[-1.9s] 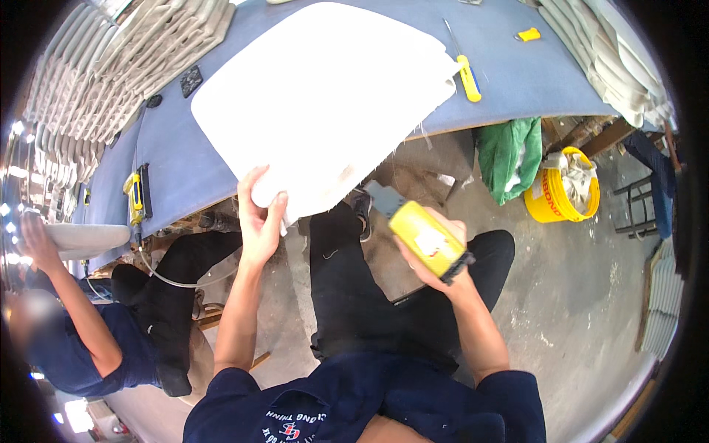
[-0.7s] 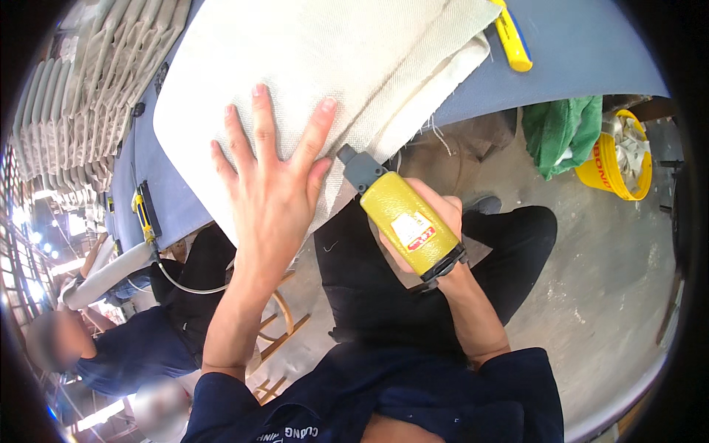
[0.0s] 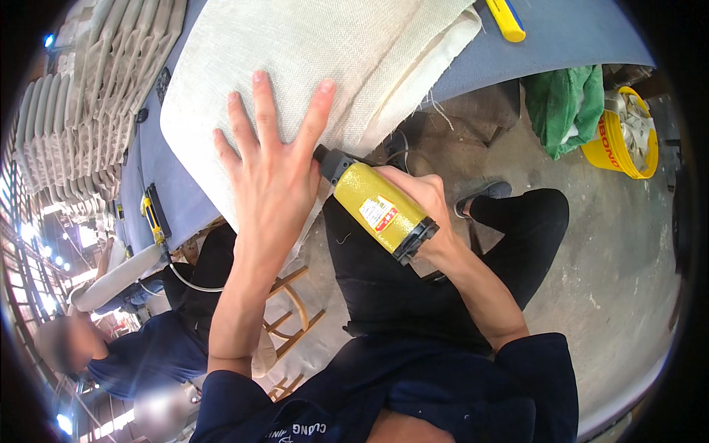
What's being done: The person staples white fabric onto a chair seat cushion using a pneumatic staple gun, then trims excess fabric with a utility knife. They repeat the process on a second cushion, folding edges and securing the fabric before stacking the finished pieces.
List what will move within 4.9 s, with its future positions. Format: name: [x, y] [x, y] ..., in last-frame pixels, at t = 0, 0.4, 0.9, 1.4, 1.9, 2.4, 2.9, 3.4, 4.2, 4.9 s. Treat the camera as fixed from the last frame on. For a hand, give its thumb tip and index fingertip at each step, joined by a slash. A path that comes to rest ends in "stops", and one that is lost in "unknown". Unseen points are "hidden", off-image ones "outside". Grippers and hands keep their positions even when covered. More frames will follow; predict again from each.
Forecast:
yellow pneumatic staple gun: [379, 207] [384, 196] [404, 165] [378, 206] [367, 218] [381, 189] [376, 229] [352, 233] [374, 216] [341, 241]
left hand: [304, 155]/[340, 92] [308, 151]/[340, 94] [280, 112]/[273, 66] [301, 160]/[327, 107] [296, 167]/[327, 99] [245, 124]/[235, 86] [300, 177]/[314, 130] [287, 188]/[288, 122] [289, 192]/[274, 148] [278, 211]/[257, 148]
right hand: [363, 213]/[367, 178] [367, 207]/[373, 182] [379, 194]/[385, 155] [364, 217]/[365, 191] [353, 227]/[358, 202] [356, 209]/[365, 181] [353, 236]/[353, 213] [342, 245]/[343, 220] [349, 233]/[353, 209] [333, 256]/[336, 230]

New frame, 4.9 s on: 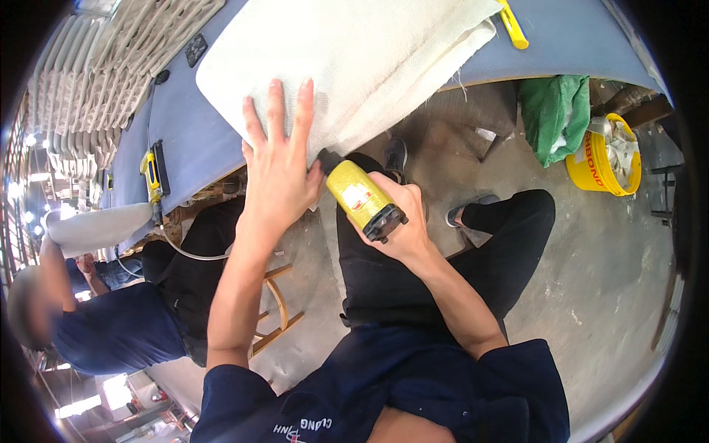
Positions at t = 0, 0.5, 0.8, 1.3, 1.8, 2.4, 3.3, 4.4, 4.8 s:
yellow pneumatic staple gun: [361, 197] [400, 200] [381, 207] [360, 203] [591, 67] [552, 18] stops
yellow utility knife: outside outside outside outside outside outside outside [193, 218] [195, 219]
left hand: [306, 160]/[310, 88] [304, 131]/[297, 90] [313, 158]/[317, 107] [302, 169]/[290, 101] [358, 170]/[375, 176] [221, 258]/[237, 264] [231, 199]/[234, 206] [239, 199]/[246, 209] unknown
right hand: [352, 211]/[360, 183] [371, 217]/[383, 189] [357, 217]/[359, 198] [346, 219]/[349, 199] [572, 75]/[586, 63] outside unknown

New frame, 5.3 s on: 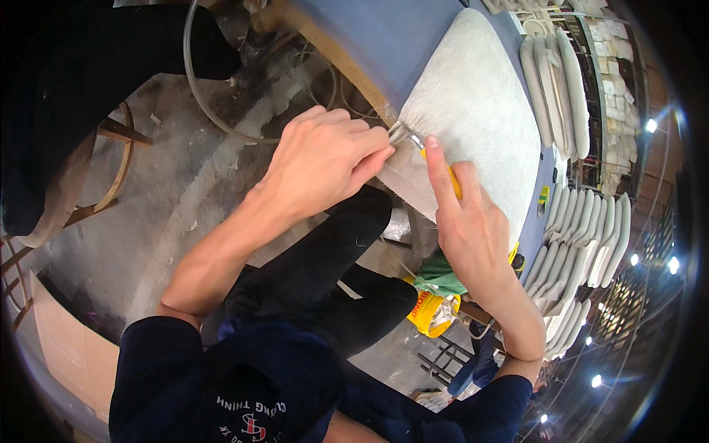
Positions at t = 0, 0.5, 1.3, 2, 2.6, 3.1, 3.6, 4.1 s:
yellow utility knife: [441, 168] [442, 177] [448, 171] [447, 181] [458, 187] [470, 212] [478, 228] [487, 237]
strip of white fabric: hidden hidden hidden [395, 172] [397, 193] [413, 243] [433, 269] [429, 265]
left hand: [381, 154]/[367, 152] [388, 150]/[364, 155] [387, 150]/[369, 151] [380, 190]/[364, 195] [369, 222]/[352, 228] [379, 288]/[354, 284] [390, 326]/[352, 316] [348, 317]/[320, 308]
right hand: [451, 201]/[429, 142] [453, 217]/[445, 152] [454, 202]/[423, 141] [452, 208]/[431, 154] [472, 218]/[450, 167] [481, 238]/[469, 198] [496, 252]/[485, 220] [508, 265]/[503, 238]

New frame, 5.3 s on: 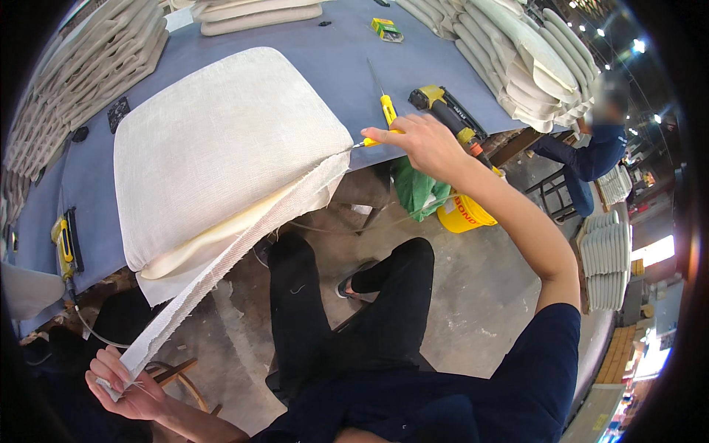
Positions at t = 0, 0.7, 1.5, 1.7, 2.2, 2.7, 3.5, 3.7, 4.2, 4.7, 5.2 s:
white fabric seat cushion: [227, 161] [227, 161] [227, 161] [227, 161] [215, 143] [217, 173] [193, 56] [199, 55] [224, 9] [211, 1] [234, 84]
yellow utility knife: [377, 140] [402, 91] [401, 55] stops
strip of white fabric: [227, 260] [186, 367] [484, 252] [526, 204] hidden hidden hidden hidden hidden hidden hidden
left hand: [91, 379]/[114, 390] [152, 362]/[171, 365] [324, 203]/[332, 168] [322, 154]/[331, 126] [347, 174]/[347, 144] [123, 185]/[125, 194] [142, 1]/outside outside outside outside [135, 38]/[149, 45]
right hand: [406, 143]/[367, 130] [424, 110]/[422, 76] [513, 232]/[509, 222] [562, 182]/[562, 180] [518, 186]/[523, 170] [324, 124]/[330, 126] [177, 112]/[219, 18] [168, 93]/[224, 1] [217, 44]/outside [219, 61]/[269, 8] [381, 127]/[390, 90]

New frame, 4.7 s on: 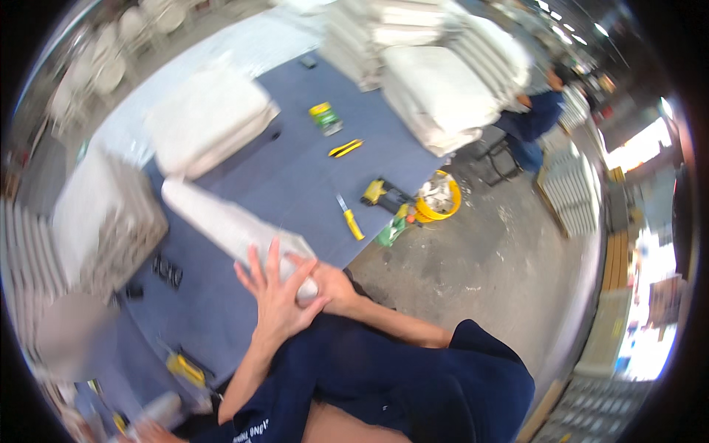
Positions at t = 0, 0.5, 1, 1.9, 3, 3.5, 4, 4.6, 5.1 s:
white fabric seat cushion: [238, 233] [269, 254] [324, 221] [442, 69] stops
white seat cushion with loose fabric: [205, 116] [205, 116] [205, 116] [205, 116] [210, 111] [222, 125] [258, 200] [260, 202] [213, 215]
left hand: [319, 296]/[314, 265] [173, 241]/[175, 229] [231, 232]/[225, 214] [393, 185]/[386, 177] [223, 155]/[208, 123] [214, 157]/[206, 126] [235, 211]/[216, 192] [174, 259]/[167, 251] [189, 218]/[173, 203]
right hand: [300, 302]/[294, 256] [359, 297]/[356, 262] [378, 248]/[379, 230] [452, 95]/[460, 86] [438, 235]/[437, 232] [390, 160]/[382, 157] [319, 152]/[315, 136] [329, 131]/[317, 134] [286, 125]/[250, 133]

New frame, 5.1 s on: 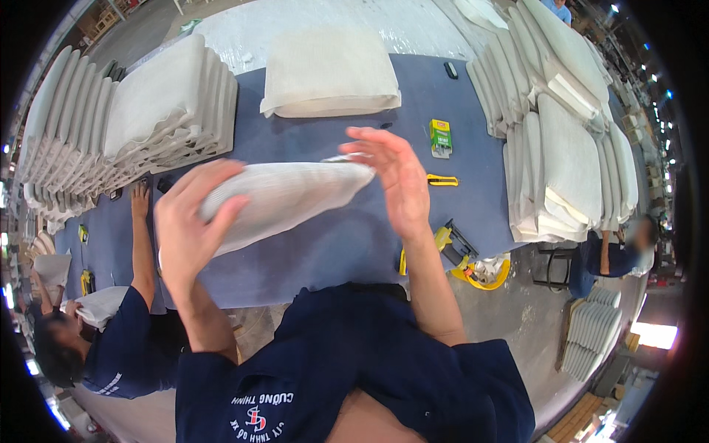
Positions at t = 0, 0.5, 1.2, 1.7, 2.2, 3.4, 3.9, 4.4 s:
white seat cushion with loose fabric: [277, 199] [240, 233] [249, 249] [264, 202] [271, 173] [308, 148] [339, 132] [349, 139]
left hand: [247, 199]/[237, 168] [170, 299]/[156, 268] [201, 238]/[194, 224] [258, 107]/[243, 94] [262, 99]/[268, 82] [319, 200]/[321, 199] [367, 207]/[353, 189] [372, 203]/[358, 198]
right hand: [414, 156]/[366, 133] [355, 184]/[349, 183] [387, 191]/[369, 186] [349, 258]/[356, 266] [337, 230]/[326, 186] [371, 189]/[365, 184] [374, 203]/[387, 189] [381, 203]/[395, 195]

